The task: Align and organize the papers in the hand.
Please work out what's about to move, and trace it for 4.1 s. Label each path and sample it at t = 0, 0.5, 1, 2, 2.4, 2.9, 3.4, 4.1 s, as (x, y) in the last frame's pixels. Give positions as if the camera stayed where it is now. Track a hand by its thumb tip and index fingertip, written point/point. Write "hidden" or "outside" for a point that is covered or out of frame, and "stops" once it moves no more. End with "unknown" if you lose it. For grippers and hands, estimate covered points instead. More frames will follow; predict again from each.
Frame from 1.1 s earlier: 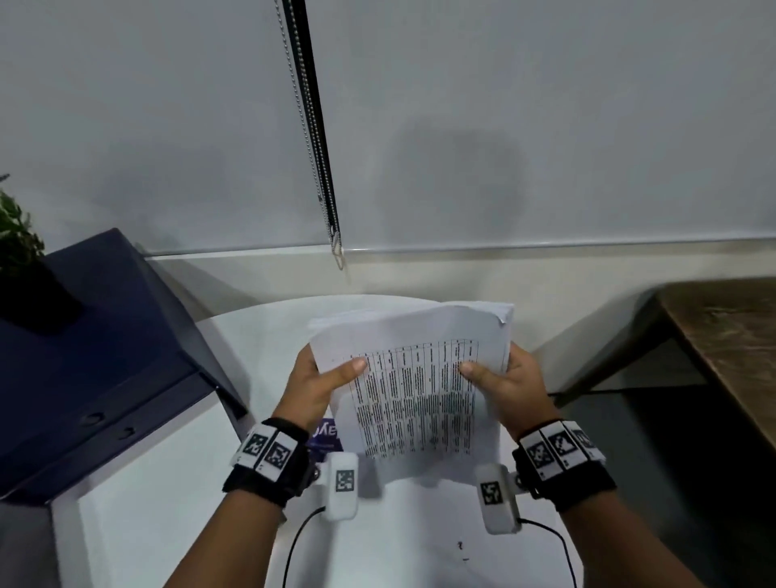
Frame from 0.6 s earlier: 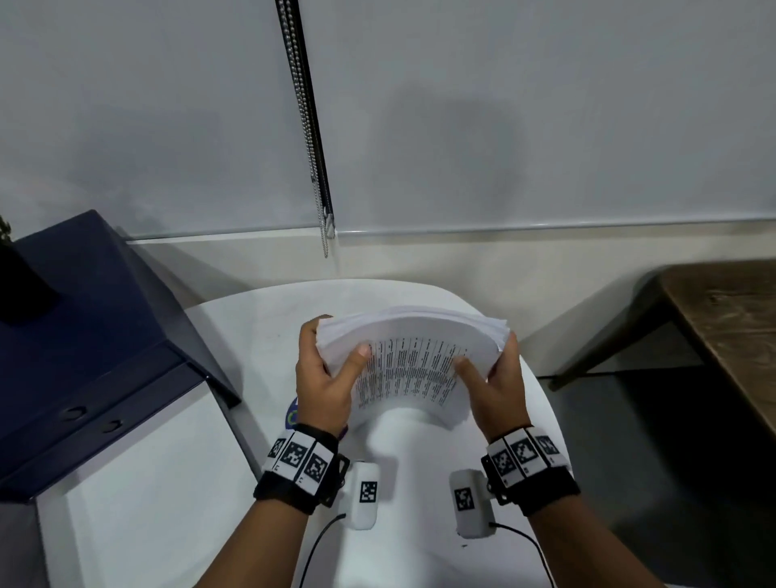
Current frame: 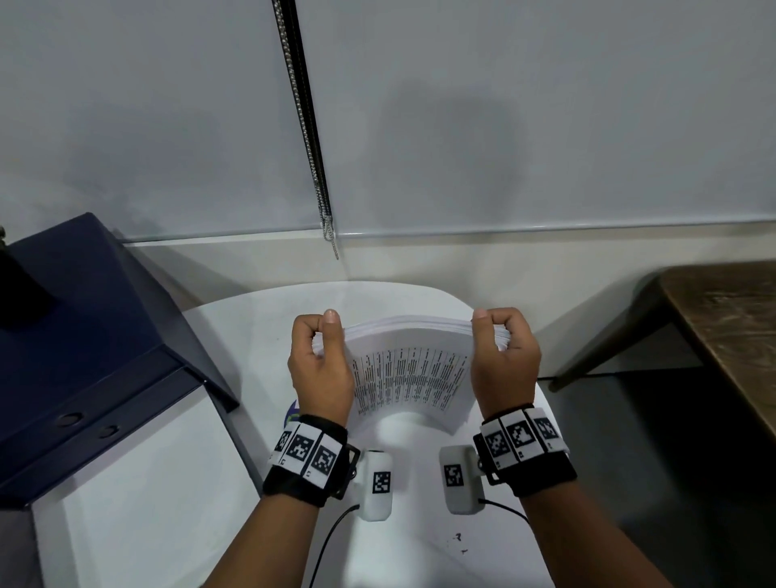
stack of printed white papers: (407, 369) (410, 385) (411, 382) (415, 382) (410, 370) (412, 371) (410, 364) (409, 365)
left hand: (329, 313)/(336, 332) (306, 310)/(337, 342) (344, 315)/(343, 333) (381, 390)/(366, 367) (377, 393)/(368, 378) (370, 399)/(364, 380) (368, 374)/(341, 344) (334, 312)/(339, 322)
right hand: (482, 312)/(479, 329) (495, 305)/(486, 335) (498, 305)/(488, 334) (460, 378)/(469, 358) (447, 389)/(457, 381) (446, 391)/(447, 379) (451, 365)/(487, 331) (484, 308)/(485, 320)

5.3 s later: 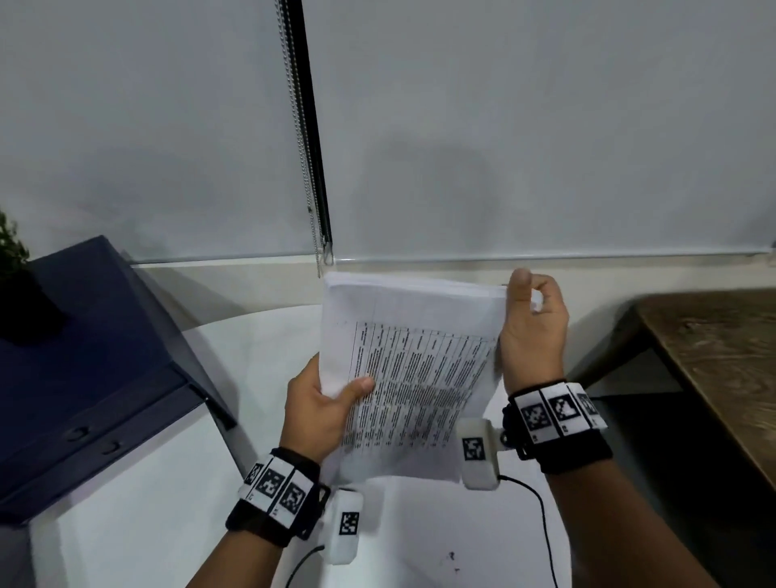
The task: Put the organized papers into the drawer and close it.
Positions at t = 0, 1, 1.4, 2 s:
stack of printed white papers: (415, 376) (283, 533) outside (140, 534)
left hand: (371, 379)/(358, 359) outside outside outside
right hand: (516, 269)/(508, 293) (361, 510)/(355, 479) (242, 565)/(226, 540) (205, 507)/(219, 467)

